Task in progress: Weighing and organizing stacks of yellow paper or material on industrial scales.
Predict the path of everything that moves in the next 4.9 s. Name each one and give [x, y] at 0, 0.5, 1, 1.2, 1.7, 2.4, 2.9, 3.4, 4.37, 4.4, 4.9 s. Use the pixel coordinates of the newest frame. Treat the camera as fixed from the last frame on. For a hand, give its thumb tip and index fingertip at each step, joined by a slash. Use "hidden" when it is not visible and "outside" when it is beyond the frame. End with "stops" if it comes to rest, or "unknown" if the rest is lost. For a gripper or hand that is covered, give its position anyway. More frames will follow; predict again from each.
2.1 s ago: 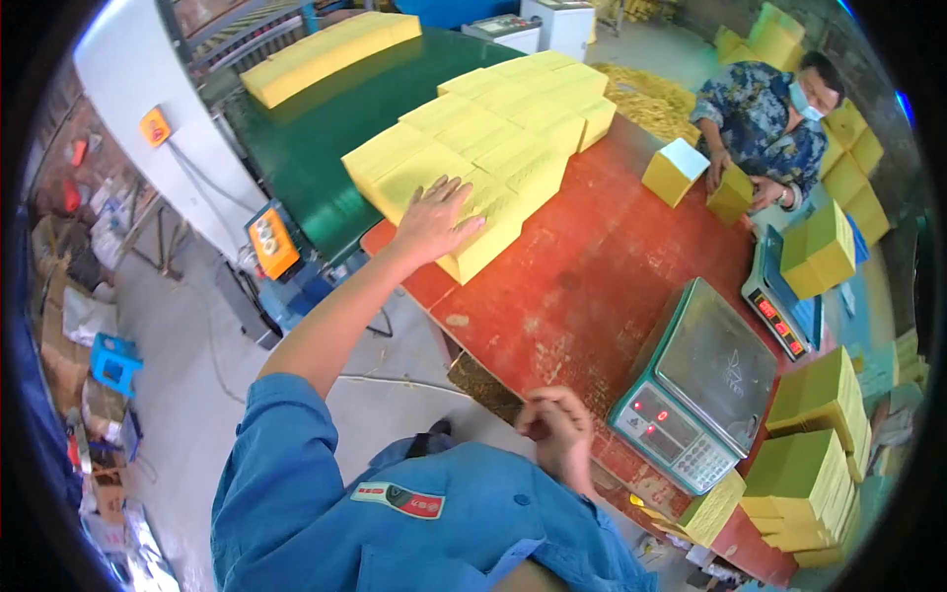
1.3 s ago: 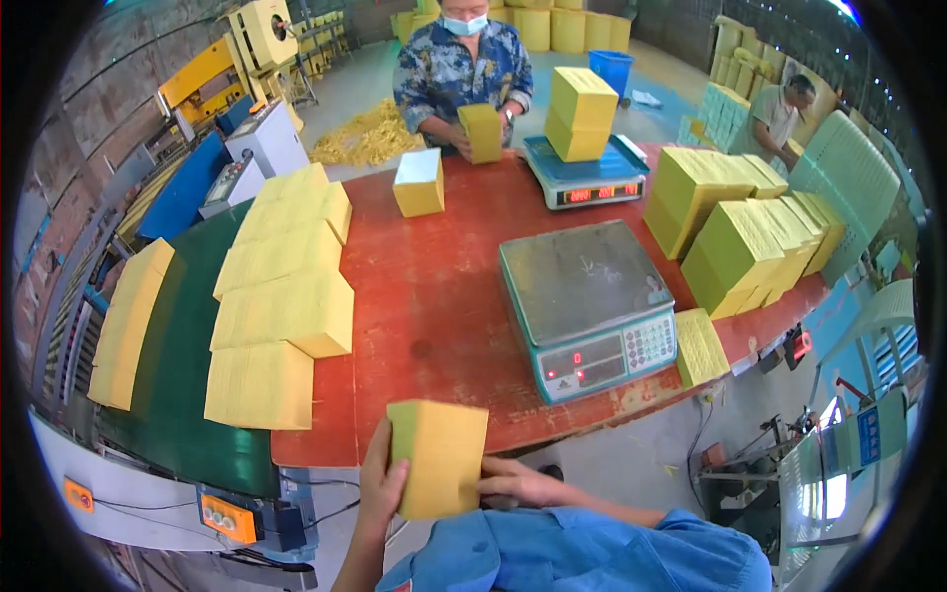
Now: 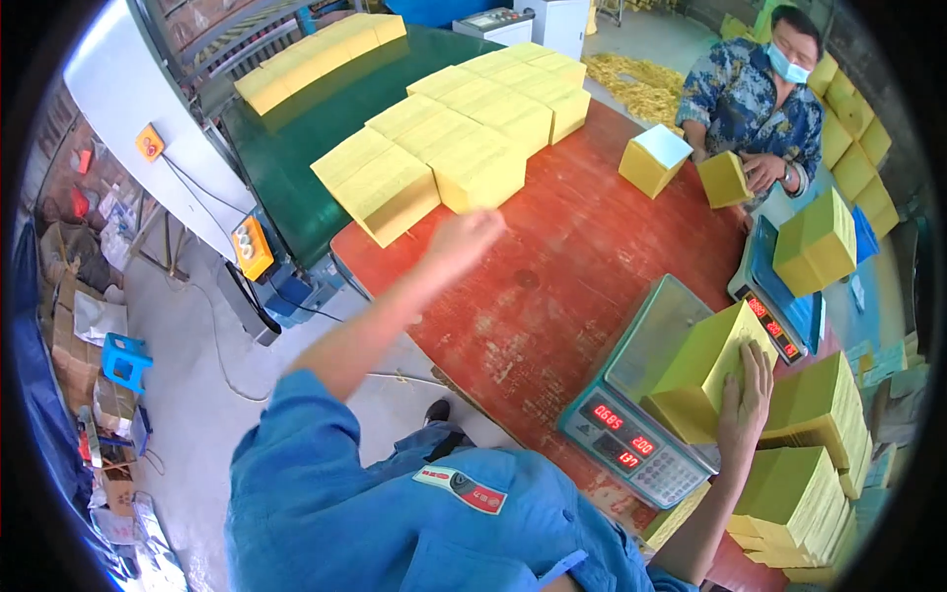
yellow paper stack: [710, 373] [717, 376] [717, 376] [717, 376] [717, 376] [717, 376] [717, 376] [717, 376] [683, 404] stops
yellow paper stack: [482, 172] [505, 191] [499, 377] [498, 376] [482, 380] [462, 383] [783, 340] [768, 354] [758, 344] stops
left hand: [504, 225]/[498, 224] [506, 200]/[490, 159] [458, 372]/[520, 326] [428, 336]/[436, 301] [412, 360]/[447, 358] [413, 367]/[446, 368] [757, 294]/[761, 291] [783, 313]/[757, 305] [724, 319]/[731, 317] [726, 319]/[733, 317] [693, 293]/[702, 288]
right hand: [737, 382]/[751, 349] [596, 387]/[607, 355] [515, 361]/[548, 340] [512, 377]/[545, 359] [492, 382]/[525, 378] [515, 406]/[525, 394] [795, 401]/[790, 371] [773, 387]/[762, 370] [774, 374]/[758, 355] [775, 372]/[759, 351] [780, 384]/[765, 353]

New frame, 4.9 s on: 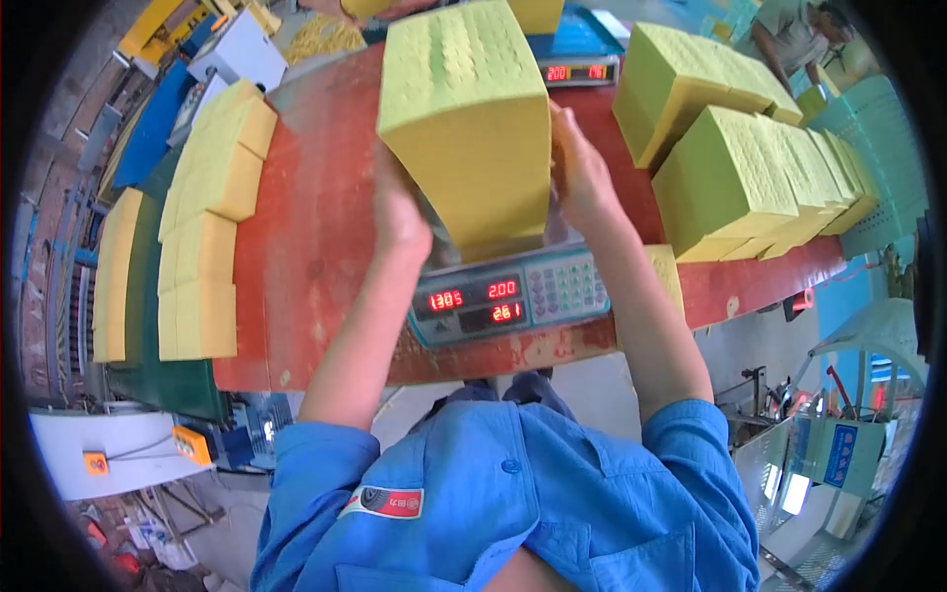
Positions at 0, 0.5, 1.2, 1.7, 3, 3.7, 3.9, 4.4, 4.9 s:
thin sheaf of yellow paper: [664, 278] [664, 278] [664, 278] [664, 278] [655, 337] [476, 22] [485, 37] [479, 48] hidden
left hand: [386, 147]/[407, 129] [330, 362]/[340, 346] [283, 423]/[290, 414] [544, 392]/[551, 390] [628, 365]/[628, 341] [402, 19]/[403, 47] [410, 32]/[416, 61] [399, 44]/[416, 65] [301, 363]/[327, 393]
right hand: [567, 108]/[533, 102] [704, 289]/[682, 272] [564, 420]/[547, 409] [597, 409]/[582, 400] [678, 381]/[680, 347] [514, 3]/outside [523, 19]/[540, 3] [539, 26]/[538, 14] [645, 303]/[624, 284]

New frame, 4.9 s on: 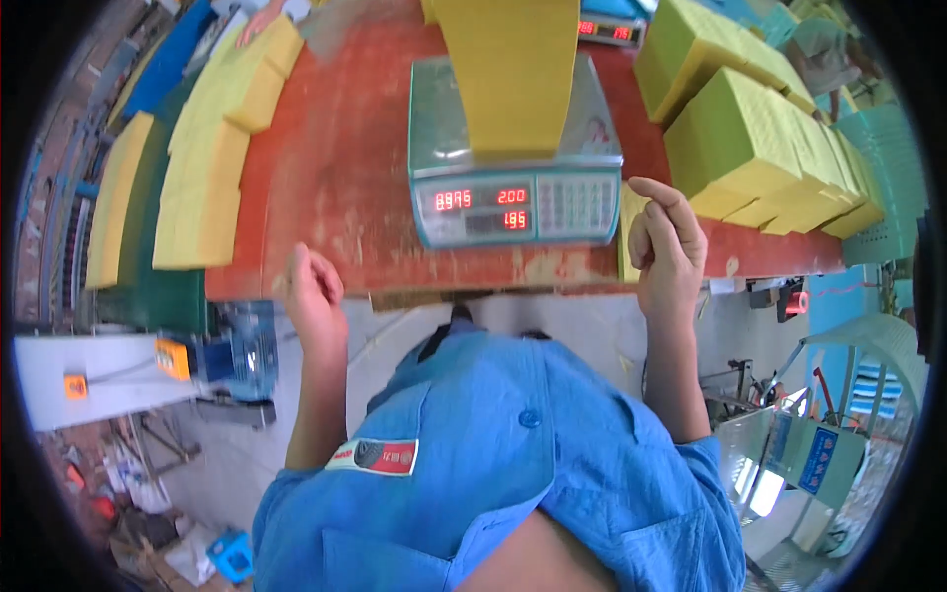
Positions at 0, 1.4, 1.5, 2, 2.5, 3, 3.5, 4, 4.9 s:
few loose yellow sheets: hidden outside outside outside [662, 276] [649, 234] [650, 232] [638, 235] [638, 235]
left hand: [300, 247]/[321, 281] outside outside outside [625, 333]/[642, 298] [538, 340]/[538, 322] [526, 333]/[523, 314] [441, 280]/[448, 271] outside/[486, 6]
right hand: [653, 211]/[634, 190] [621, 294]/[609, 286] [620, 292]/[609, 282] [601, 274]/[584, 267] [673, 290]/[670, 260] [673, 239]/[668, 216] [682, 237]/[683, 216] [664, 264]/[671, 238] [546, 117]/[552, 102]

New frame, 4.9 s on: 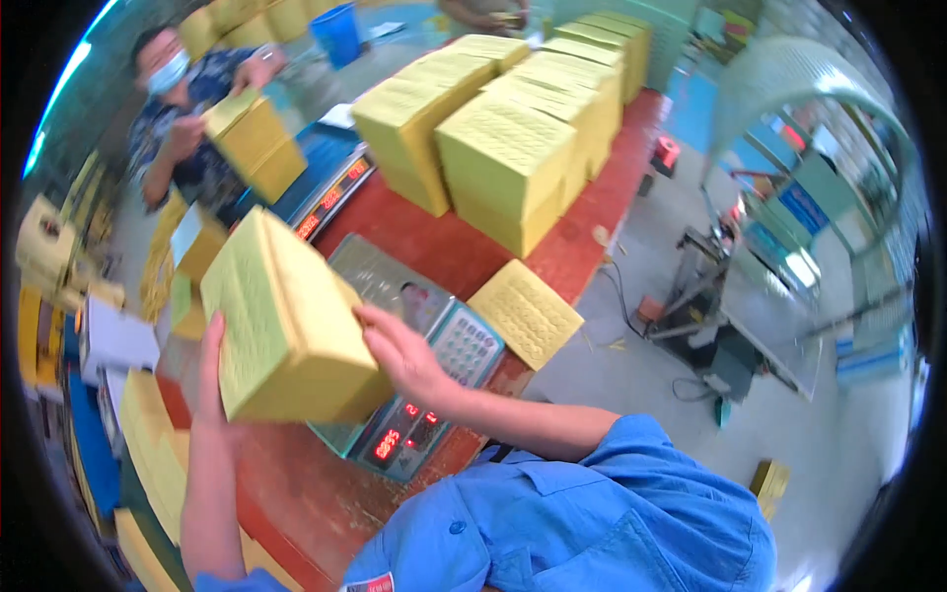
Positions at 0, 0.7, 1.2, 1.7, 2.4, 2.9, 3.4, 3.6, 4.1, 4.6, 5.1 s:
yellow paper stack: [360, 367] [429, 363] [512, 277] [380, 171] [380, 215] [381, 221] [398, 217] [394, 211] stops
yellow paper stack: [289, 326] [339, 342] [419, 311] [298, 189] [325, 188] [336, 183] [360, 170] [358, 162] [350, 169] stops
thin sheaf of yellow paper: [249, 314] [298, 335] [372, 307] [248, 195] [303, 163] [317, 161] [347, 154] [348, 148] [336, 149] stops
left hand: [216, 315]/[252, 299] [252, 339]/[294, 321] [315, 332]/[339, 319] [251, 214]/[243, 194] [282, 171]/[303, 173] [306, 175]/[331, 182] [336, 169]/[355, 178] [339, 164]/[354, 174] [364, 426]/[366, 409] [430, 566]/[431, 555] [368, 521]/[375, 512]
right hand: [371, 338]/[364, 314] [445, 361]/[421, 356] [545, 271]/[504, 268] [409, 166]/[392, 173] [407, 189]/[387, 197] [416, 196]/[399, 195] [430, 222]/[426, 222] [430, 227]/[425, 227] [562, 314]/[549, 281] [563, 335]/[544, 307] [508, 450]/[489, 429]

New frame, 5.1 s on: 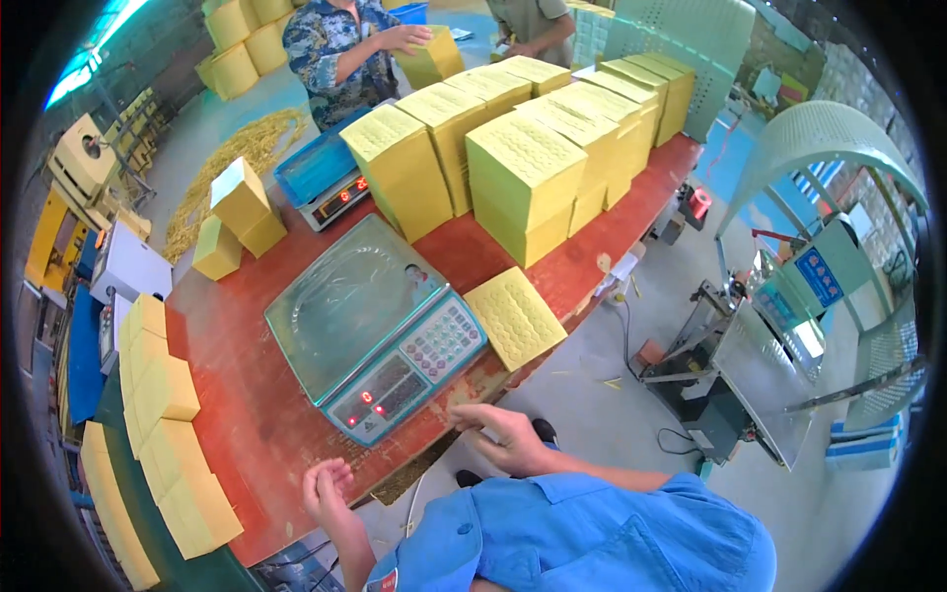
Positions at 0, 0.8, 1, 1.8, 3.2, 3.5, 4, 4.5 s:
yellow paper stack: [411, 204] [411, 204] [411, 204] [411, 204] [471, 157] [479, 133] [484, 111] [486, 110]
yellow paper stack: [389, 152] [389, 152] [389, 152] [389, 152] [440, 118] [453, 94] [463, 73] [464, 72]
thin sheaf of yellow paper: [380, 132] [380, 132] [380, 132] [380, 132] [438, 106] [448, 82] [458, 63] [461, 60]
tall yellow paper stack: [448, 133] [448, 133] [448, 133] [448, 133] [497, 94] [502, 83] [504, 72] [500, 75]
tall yellow paper stack: [491, 95] [491, 95] [491, 95] [491, 95] [532, 76] [533, 69] stops
tall yellow paper stack: [534, 75] [534, 75] [534, 75] [534, 75] [563, 57] stops
left hand: [321, 473]/[331, 467] [528, 279]/[480, 256] [539, 252]/[497, 224] [324, 174]/[345, 197] [437, 108]/[440, 129] [449, 84]/[449, 104] [447, 68]/[444, 95] [456, 73]/[464, 103]
right hand: [467, 437]/[453, 412] [627, 243]/[626, 239] [606, 215]/[606, 215] [601, 67]/[595, 50] [558, 59]/[557, 75] [556, 48]/[556, 61] [566, 36]/[569, 49] [578, 72]/[578, 79]

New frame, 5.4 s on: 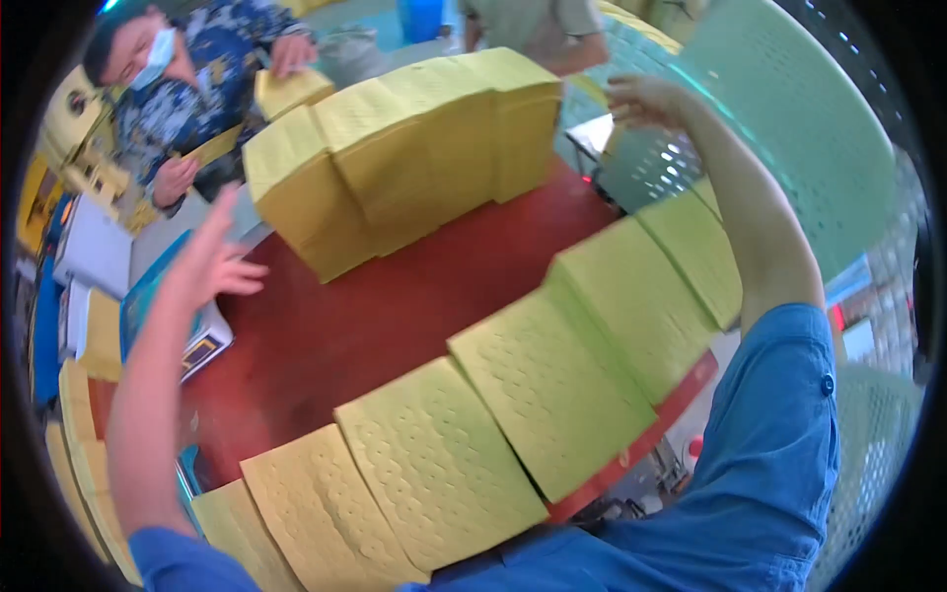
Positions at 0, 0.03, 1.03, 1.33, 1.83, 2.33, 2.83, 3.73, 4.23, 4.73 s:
tall yellow paper stack: [237, 536] [237, 536] [242, 545] [219, 516] [218, 520] [207, 512] [225, 537] [222, 523] [171, 440] [166, 393]
tall yellow paper stack: [326, 515] [326, 515] [329, 516] [310, 497] [300, 494] [308, 504] [299, 486] [301, 480] [232, 401] [236, 353]
tall yellow paper stack: [438, 463] [438, 463] [446, 459] [403, 427] [402, 429] [389, 434] [412, 433] [412, 423] [324, 356] [334, 301]
tall yellow paper stack: [550, 392] [550, 392] [528, 342] [489, 342] [504, 350] [466, 347] [513, 345] [527, 342] [430, 291] [452, 239]
tall yellow paper stack: [633, 308] [633, 308] [612, 263] [578, 264] [597, 264] [558, 269] [603, 271] [614, 268] [524, 217] [530, 178]
tall yellow paper stack: [692, 255] [692, 255] [708, 249] [662, 222] [678, 225] [648, 230] [684, 240] [685, 229] [603, 174] [588, 150]
tall yellow paper stack: [712, 200] [712, 200] [727, 201] [703, 187] [714, 193] [692, 190] [719, 201] [720, 194] [651, 145] [643, 128]
left hand: [228, 195]/[241, 219] [205, 206]/[215, 223] [180, 523]/[224, 504] unknown
right hand: [605, 96]/[601, 97] [627, 84]/[624, 86] [744, 200]/[731, 207] [739, 214]/[724, 227] [738, 209]/[722, 215] [749, 202]/[726, 212] [729, 267]/[711, 265] [702, 289]/[700, 257] [658, 241]/[650, 214] [647, 221]/[642, 193]

